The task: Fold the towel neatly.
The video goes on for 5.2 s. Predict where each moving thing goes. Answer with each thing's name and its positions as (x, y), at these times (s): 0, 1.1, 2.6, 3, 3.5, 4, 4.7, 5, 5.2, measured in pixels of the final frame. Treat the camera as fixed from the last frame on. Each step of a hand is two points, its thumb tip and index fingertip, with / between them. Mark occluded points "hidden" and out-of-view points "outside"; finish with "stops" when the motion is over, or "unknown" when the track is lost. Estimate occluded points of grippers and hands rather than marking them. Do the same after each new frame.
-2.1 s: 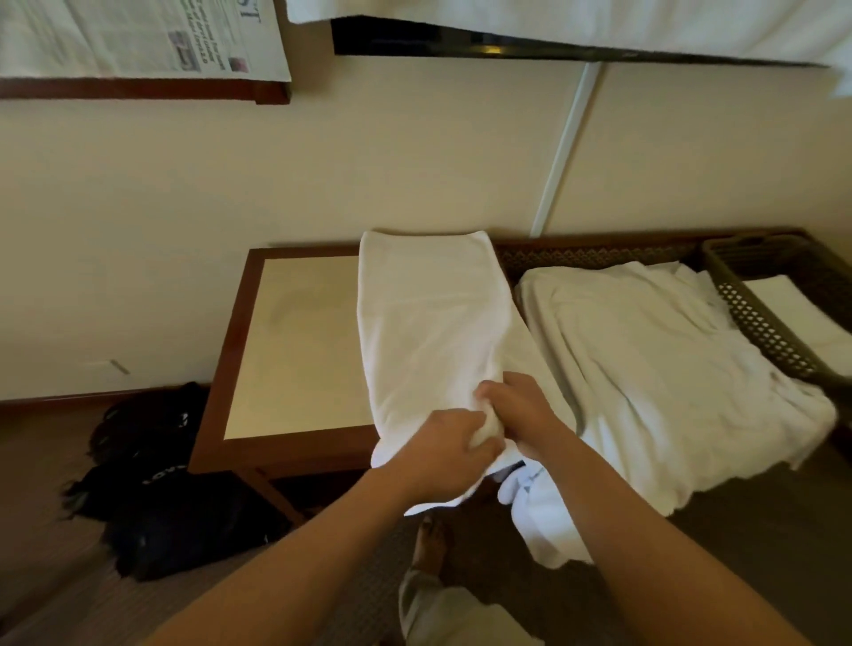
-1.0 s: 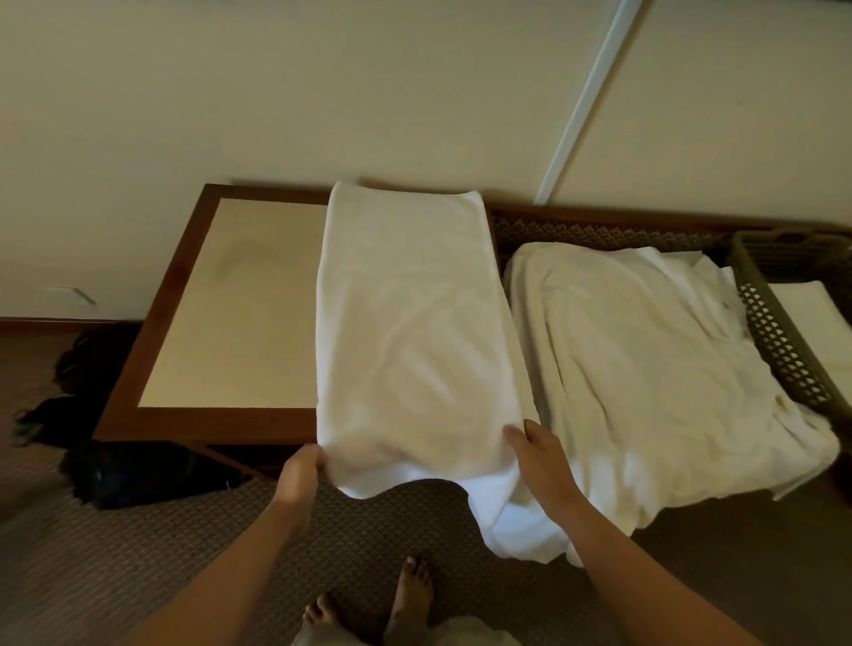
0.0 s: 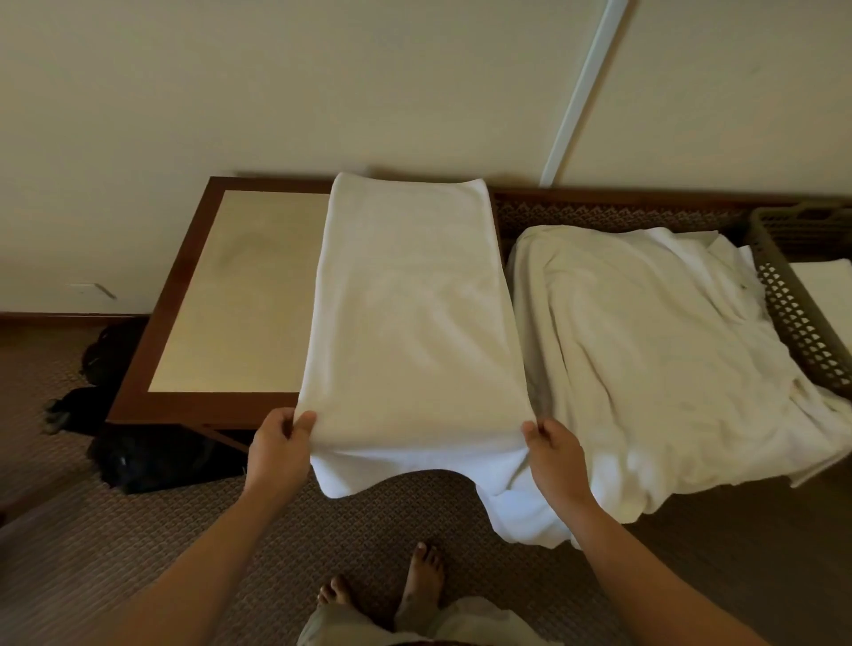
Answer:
white towel with gold hotel lettering: (415, 340) (410, 345) (403, 318) (393, 323) stops
left hand: (307, 408)/(308, 418) (298, 415)/(299, 424) (304, 314)/(309, 340) (295, 329)/(287, 352) (295, 342)/(278, 338) (317, 346)/(296, 317) (297, 377)/(266, 328) (378, 374)/(375, 344) (356, 379)/(340, 336)
right hand: (527, 425)/(534, 453) (515, 423)/(514, 432) (494, 337)/(503, 364) (491, 346)/(490, 365) (490, 352)/(493, 338) (449, 344)/(460, 314) (450, 354)/(469, 324) (394, 375)/(402, 340) (438, 364)/(451, 329)

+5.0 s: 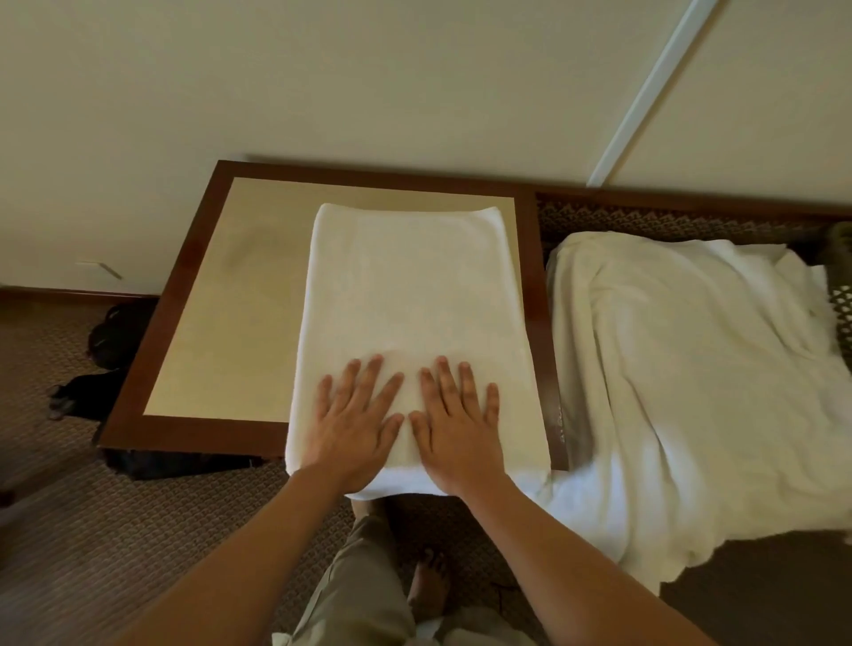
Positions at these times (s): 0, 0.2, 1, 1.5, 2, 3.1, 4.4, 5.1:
white towel with gold hotel lettering: (414, 349) (417, 350) (417, 369) (410, 373) (407, 364) (402, 350) (393, 283) (387, 321)
left hand: (400, 413)/(396, 372) (375, 418)/(358, 364) (372, 439)/(308, 361) (377, 446)/(363, 387) (357, 425)/(321, 383) (371, 286)/(357, 251) (359, 153)/(350, 177) (350, 232)/(340, 211)
right hand: (417, 413)/(428, 370) (468, 402)/(484, 359) (490, 408)/(525, 405) (461, 424)/(488, 378) (463, 424)/(486, 382) (458, 297)/(476, 268) (439, 163)/(448, 189) (429, 249)/(444, 221)

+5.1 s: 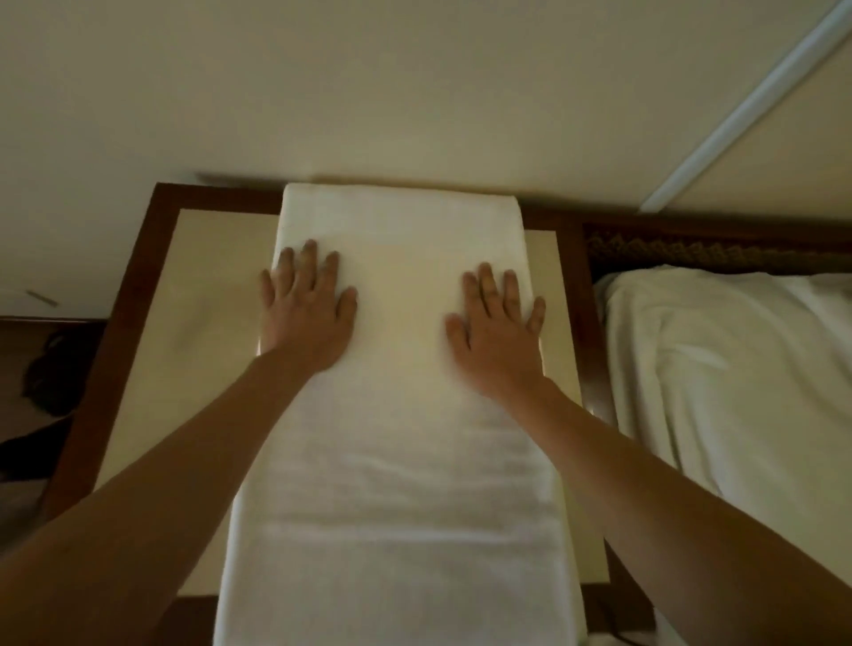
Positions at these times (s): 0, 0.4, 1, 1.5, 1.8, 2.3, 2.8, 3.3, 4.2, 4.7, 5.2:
white towel with gold hotel lettering: (402, 413) (415, 455) (412, 487) (410, 523) (412, 517) (407, 491) (407, 567) outside (372, 596) (393, 407) (397, 401)
left hand: (347, 292)/(331, 258) (337, 594)/(313, 522) outside/(217, 642) outside outside outside outside outside (138, 640)/outside (259, 394)/(249, 399) (241, 414)/(231, 415)
right hand: (456, 316)/(472, 273) (496, 518)/(516, 452) (566, 636)/outside outside outside outside/(544, 641) outside outside (577, 642)/outside (520, 404)/(528, 414) (521, 414)/(542, 424)

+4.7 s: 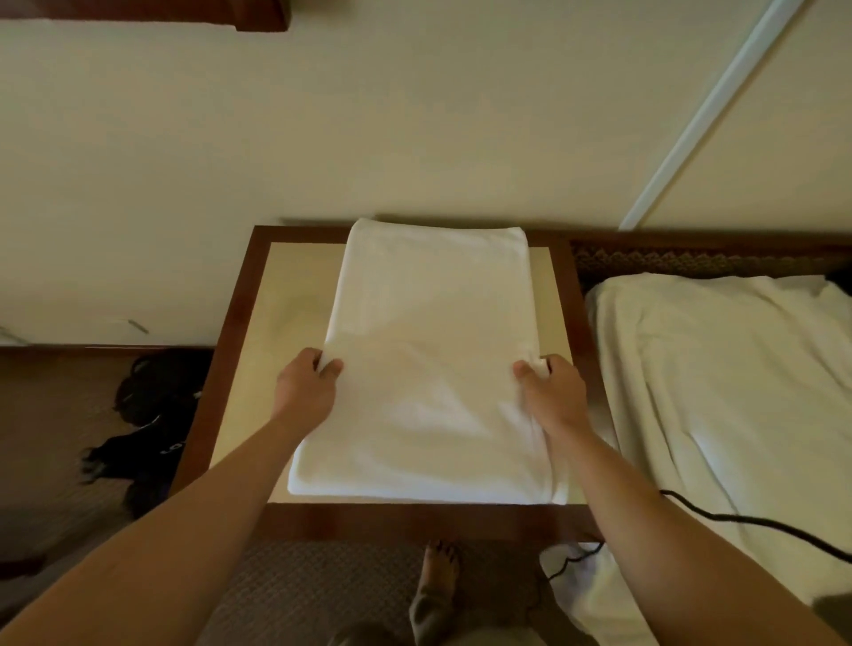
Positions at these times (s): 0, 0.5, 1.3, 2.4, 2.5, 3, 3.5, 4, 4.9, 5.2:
white towel with gold hotel lettering: (429, 366) (431, 363) (422, 371) (391, 457) (398, 442) (418, 367) (416, 346) (367, 431) (369, 454) (367, 451)
left hand: (335, 357)/(327, 363) (323, 370)/(314, 375) (337, 418)/(327, 377) (238, 446)/(231, 409) (244, 397)/(238, 368) (342, 285)/(321, 277) (361, 289)/(340, 260) (315, 432)/(288, 421) (307, 418)/(290, 423) (317, 398)/(291, 410)
right hand: (521, 362)/(529, 371) (523, 369)/(541, 382) (509, 421)/(529, 385) (545, 489)/(555, 469) (547, 449)/(554, 429) (513, 319)/(513, 315) (511, 323)/(522, 310) (437, 529)/(458, 530) (403, 437)/(432, 457) (389, 428)/(413, 436)

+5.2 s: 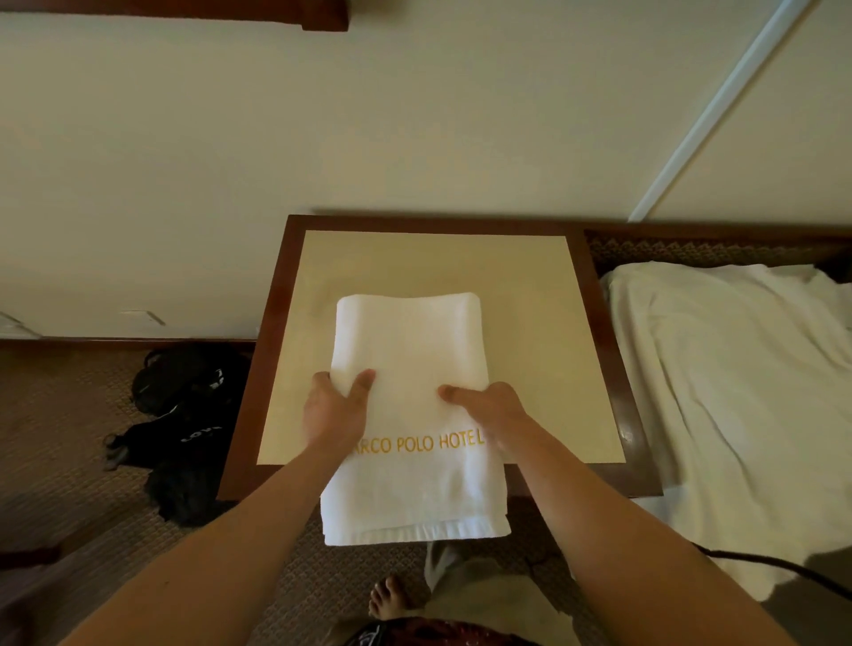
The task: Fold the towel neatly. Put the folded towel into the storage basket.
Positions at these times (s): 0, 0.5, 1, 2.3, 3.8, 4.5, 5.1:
white towel with gold hotel lettering: (413, 416) (416, 411) (415, 403) (788, 547) outside outside outside
left hand: (367, 367)/(339, 381) (407, 358)/(399, 327) (361, 365)/(332, 351) outside/(790, 485) outside outside outside
right hand: (434, 393)/(452, 403) (426, 365)/(440, 321) (457, 363)/(493, 377) outside outside outside outside

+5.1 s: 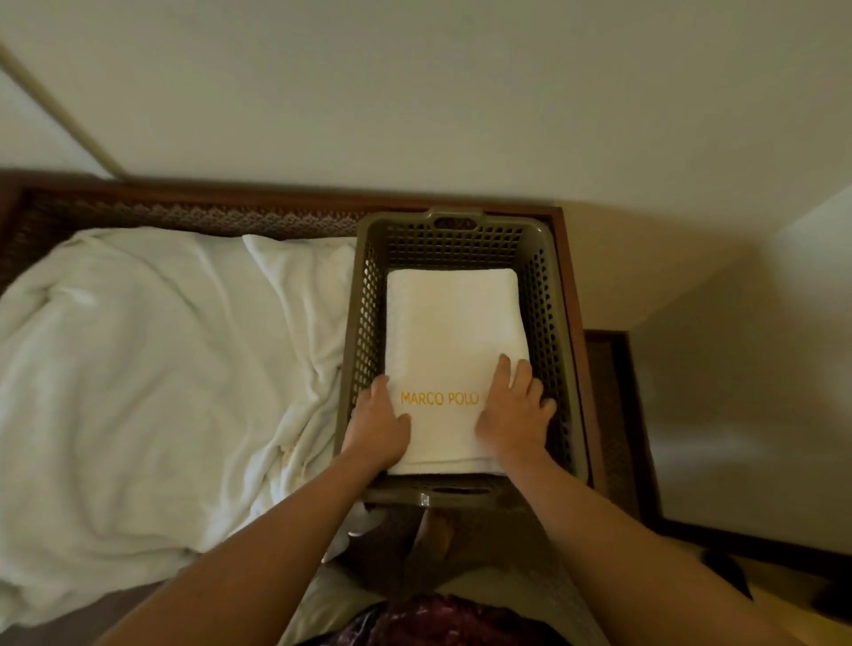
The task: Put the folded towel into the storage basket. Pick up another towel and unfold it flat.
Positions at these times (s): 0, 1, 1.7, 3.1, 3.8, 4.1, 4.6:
white towel with gold hotel lettering: (454, 366) (456, 346) stops
crumpled white towel: (166, 400) (166, 400) (206, 395) outside outside outside outside
left hand: (407, 413)/(386, 378) (208, 263)/(215, 241) (153, 282)/(158, 277) outside outside outside outside
right hand: (486, 407)/(509, 355) (264, 261)/(281, 252) (182, 325)/(197, 300) outside outside outside outside

